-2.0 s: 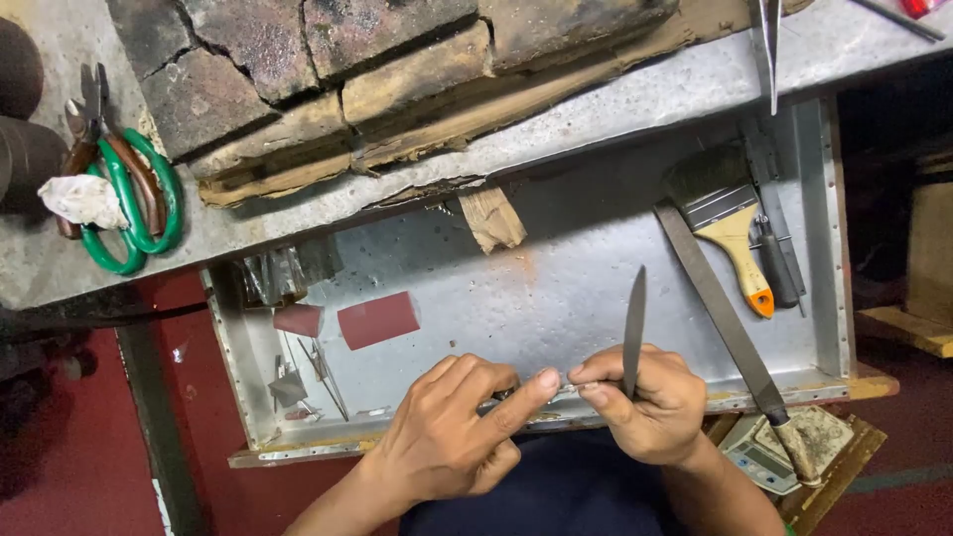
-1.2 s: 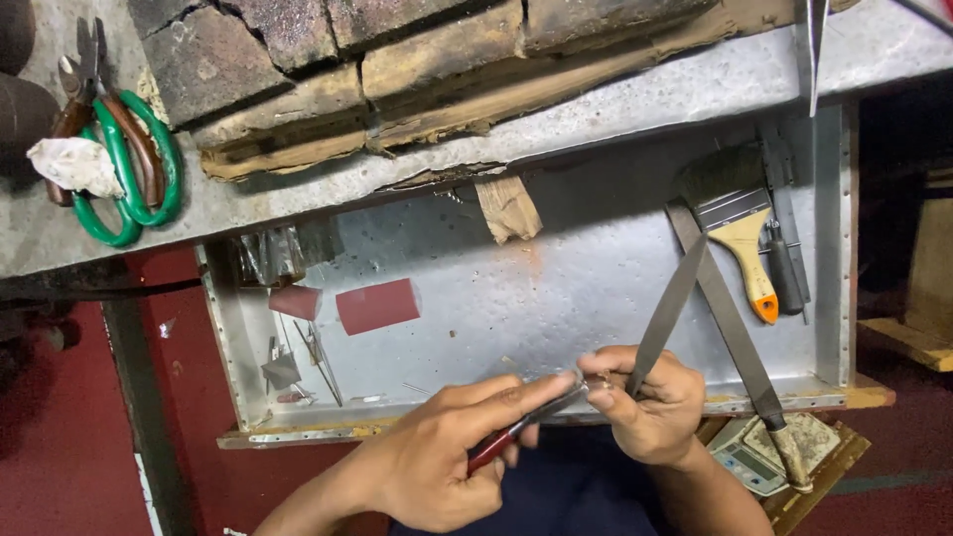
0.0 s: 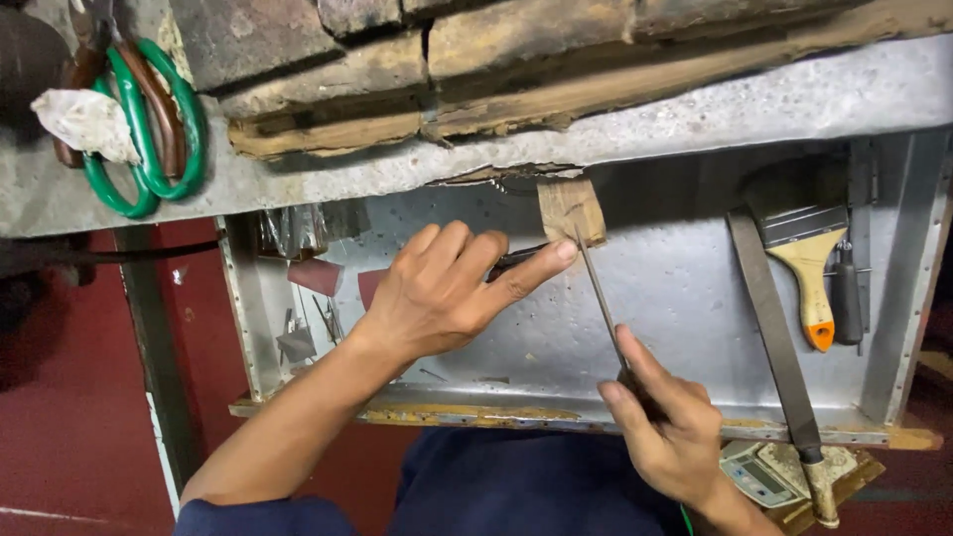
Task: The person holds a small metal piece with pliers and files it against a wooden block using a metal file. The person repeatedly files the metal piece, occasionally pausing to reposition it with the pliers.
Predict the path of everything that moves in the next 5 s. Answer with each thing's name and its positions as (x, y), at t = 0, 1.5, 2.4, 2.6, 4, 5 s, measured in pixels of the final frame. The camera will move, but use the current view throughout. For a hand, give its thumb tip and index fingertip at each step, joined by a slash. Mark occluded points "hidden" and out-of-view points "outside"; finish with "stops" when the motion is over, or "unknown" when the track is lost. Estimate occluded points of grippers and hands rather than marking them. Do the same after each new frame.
red-handled pliers: (500, 264) (501, 262) (502, 260) (500, 262) (502, 259) (560, 433)
slim pointed metal file: (603, 305) (601, 298) (602, 302) (593, 279) (592, 293) (721, 319)
small metal piece: (579, 246) (578, 243) (580, 242) (578, 241) (579, 244) (625, 355)
left hand: (493, 247)/(565, 254) (501, 245)/(565, 250) (494, 244)/(566, 250) (504, 246)/(567, 248) (498, 250)/(566, 251) (575, 463)/(620, 381)
right hand: (608, 387)/(629, 330) (610, 375)/(626, 324) (609, 377)/(625, 326) (600, 357)/(616, 302) (603, 379)/(620, 326) (629, 363)/(725, 297)

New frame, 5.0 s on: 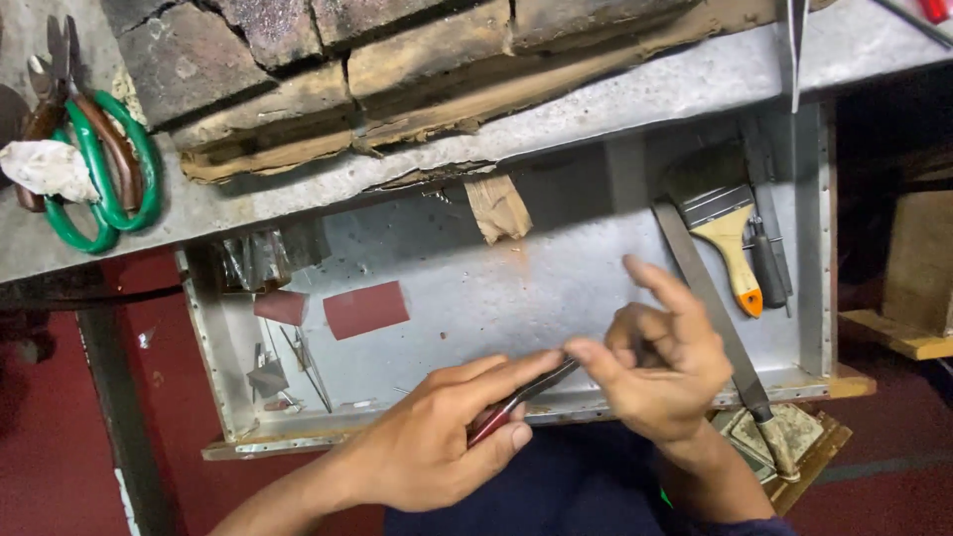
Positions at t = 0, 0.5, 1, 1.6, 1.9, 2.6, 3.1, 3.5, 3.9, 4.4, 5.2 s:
red-handled pliers: (511, 402) (499, 424) (502, 424) (503, 437) (500, 438) (492, 437) (493, 437) (493, 435) (493, 400) (505, 396) (513, 424)
slim pointed metal file: (637, 283) (662, 343) (673, 336) (656, 336) (637, 341) (635, 337) (634, 334) (636, 333) (639, 354) (638, 308) (624, 357)
small metal piece: (566, 331) (593, 377) (589, 387) (575, 385) (573, 391) (578, 394) (577, 389) stops
left hand: (526, 427)/(559, 349) (469, 470)/(546, 386) (486, 463)/(554, 391) (481, 476)/(548, 393) (472, 479)/(551, 385) (465, 474)/(546, 387) (464, 474)/(543, 387) (469, 472)/(544, 383) (489, 419)/(549, 374) (505, 408)/(558, 372) (488, 456)/(562, 378)
right hand: (569, 336)/(637, 263) (585, 387)/(612, 363) (575, 399)/(604, 386) (573, 403)/(598, 377) (561, 408)/(585, 392) (583, 394)/(587, 368) (581, 392)/(584, 367) (584, 391)/(585, 365) (598, 398)/(586, 389) (593, 394)/(584, 383) (579, 395)/(583, 354)

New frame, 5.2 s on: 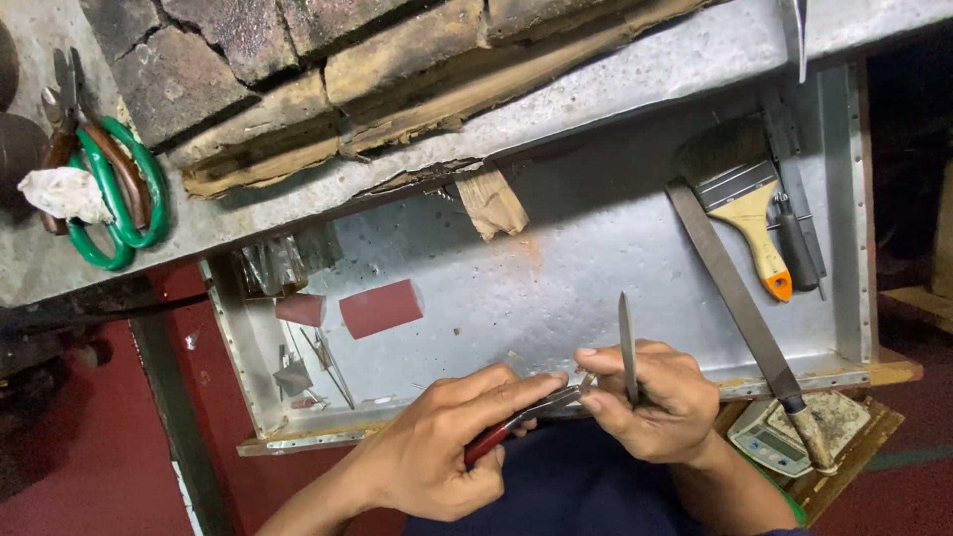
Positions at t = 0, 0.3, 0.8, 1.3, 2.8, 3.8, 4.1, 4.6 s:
red-handled pliers: (512, 423) (514, 419) (455, 269) (460, 263) (444, 272) stops
slim pointed metal file: (628, 351) (621, 356) (571, 296) (543, 297) (512, 281) (502, 263) (532, 288) (525, 284)
small metal piece: (585, 383) (585, 380) (492, 238) stops
left hand: (490, 454)/(559, 376) (494, 443)/(557, 372) (446, 278)/(459, 243) (441, 274)/(464, 235) stops
right hand: (583, 391)/(585, 349) (582, 388)/(582, 348) (616, 353)/(614, 328) (589, 347)/(580, 323) (574, 332)/(557, 313) (572, 311)/(547, 292) (590, 336)/(580, 315) (593, 333)/(571, 312)

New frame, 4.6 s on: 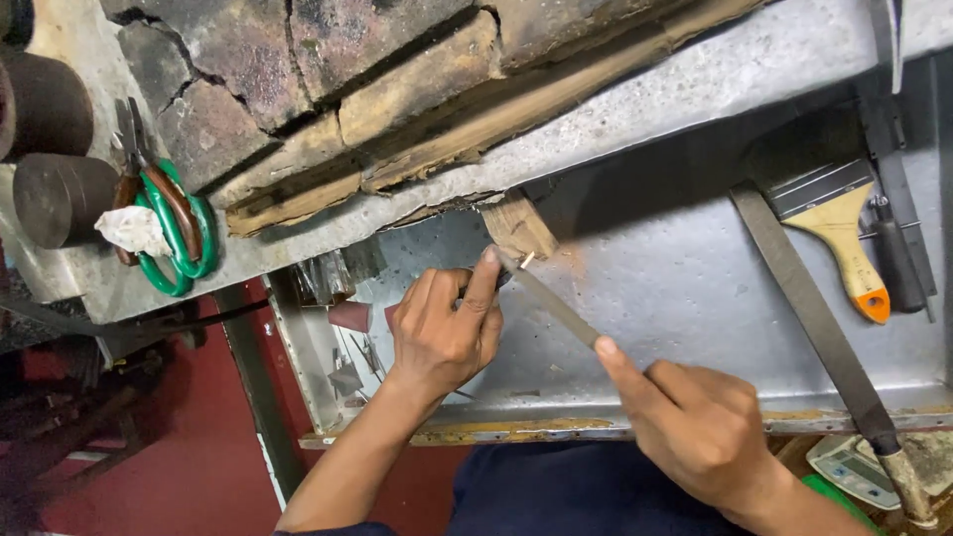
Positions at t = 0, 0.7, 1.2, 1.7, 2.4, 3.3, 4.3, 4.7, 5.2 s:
red-handled pliers: (478, 290) (478, 290) (479, 290) (479, 290) (477, 292) (476, 289) (475, 289) (481, 284) (525, 433)
slim pointed metal file: (558, 310) (555, 306) (561, 310) (556, 309) (544, 300) (567, 318) (562, 315) (584, 329) (638, 266)
small metal piece: (526, 261) (524, 261) (521, 263) (520, 262) (520, 263) (517, 264) (516, 264) (514, 259) (560, 324)
left hand: (479, 290)/(492, 254) (478, 287)/(490, 258) (480, 284)/(490, 255) (481, 285)/(487, 259) (479, 284)/(486, 260) (475, 284)/(486, 258) (480, 285)/(484, 257) (483, 285)/(484, 255) (543, 451)/(573, 370)
right hand: (633, 365)/(606, 345) (627, 360)/(600, 340) (641, 362)/(610, 346) (632, 361)/(603, 345) (625, 357)/(595, 336) (646, 376)/(620, 355) (638, 369)/(610, 349) (652, 389)/(636, 364) (583, 374)/(664, 288)

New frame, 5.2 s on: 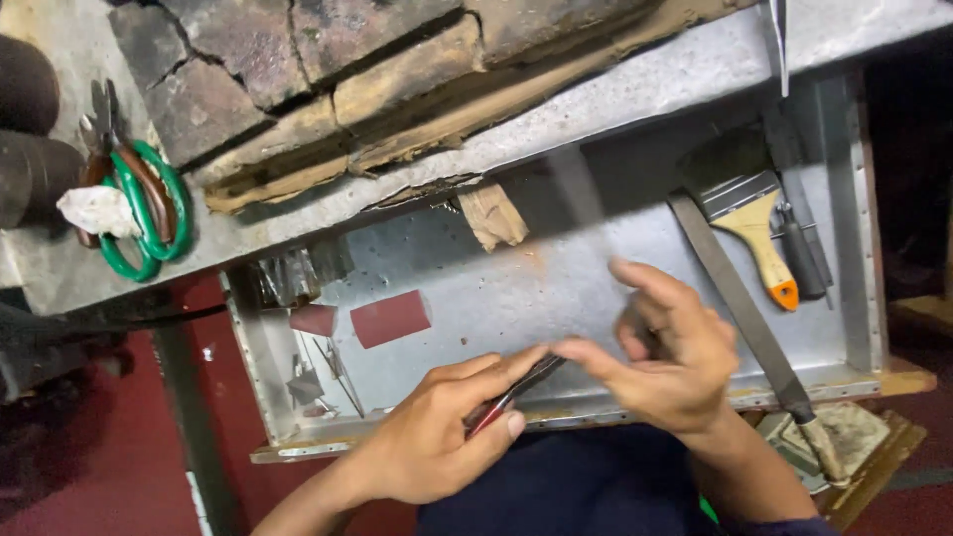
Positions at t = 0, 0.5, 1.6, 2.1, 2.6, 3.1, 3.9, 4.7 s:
red-handled pliers: (503, 400) (488, 417) (490, 414) (493, 415) (499, 401) (448, 279) stops
slim pointed metal file: (600, 246) (622, 329) (633, 314) (633, 312) (632, 312) (578, 300) (552, 283) (538, 264)
small metal piece: (531, 306) (582, 372) (580, 367) (579, 366) (578, 356) (509, 246) stops
left hand: (521, 415)/(546, 340) (469, 448)/(547, 377) (472, 450)/(547, 370) (473, 450)/(552, 373) (494, 432)/(535, 342) (444, 293)/(484, 256) (462, 270)/(492, 253) (444, 277)/(495, 249)
right hand: (554, 346)/(622, 263) (576, 380)/(595, 357) (578, 375)/(594, 351) (577, 373)/(591, 347) (580, 363)/(592, 334) (628, 352)/(617, 335) (611, 333)/(585, 320) (592, 316)/(565, 304)

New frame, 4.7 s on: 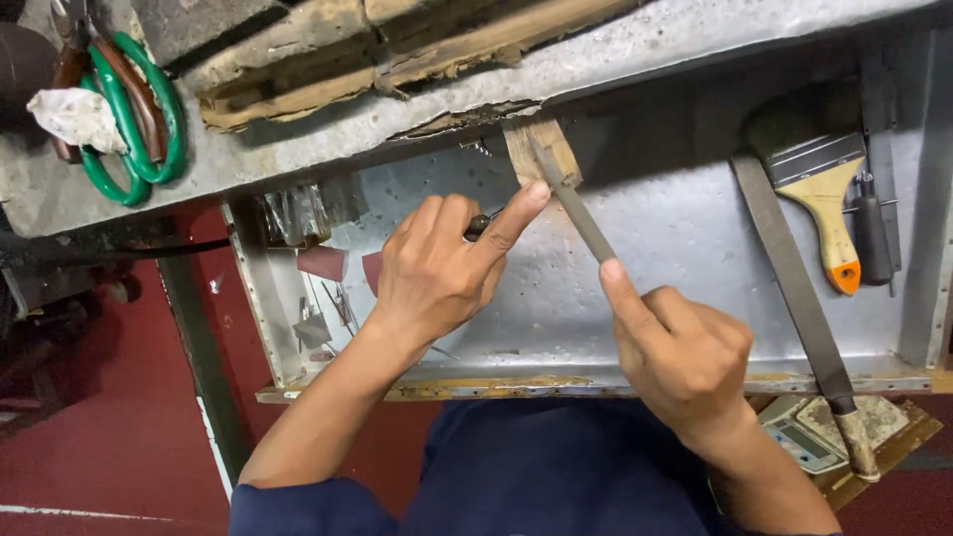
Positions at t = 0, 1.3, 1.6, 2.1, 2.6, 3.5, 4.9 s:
red-handled pliers: (479, 225) (479, 229) (481, 229) (480, 228) (478, 230) (476, 228) (523, 407)
slim pointed metal file: (579, 217) (606, 251) (615, 253) (581, 225) (609, 257) (601, 234) (656, 308)
small metal piece: (554, 186) (553, 191) (558, 194) (552, 189) (554, 191) (551, 187) (625, 373)
left hand: (469, 225)/(534, 196) (477, 222)/(535, 199) (475, 223)/(534, 202) (475, 225)/(533, 197) (477, 230)/(532, 198) (472, 228)/(529, 198) (524, 434)/(596, 367)
right hand: (634, 281)/(608, 266) (680, 317)/(639, 299) (699, 316)/(651, 299) (632, 286)/(608, 273) (670, 324)/(643, 307) (674, 299)/(645, 282) (651, 387)/(624, 324)

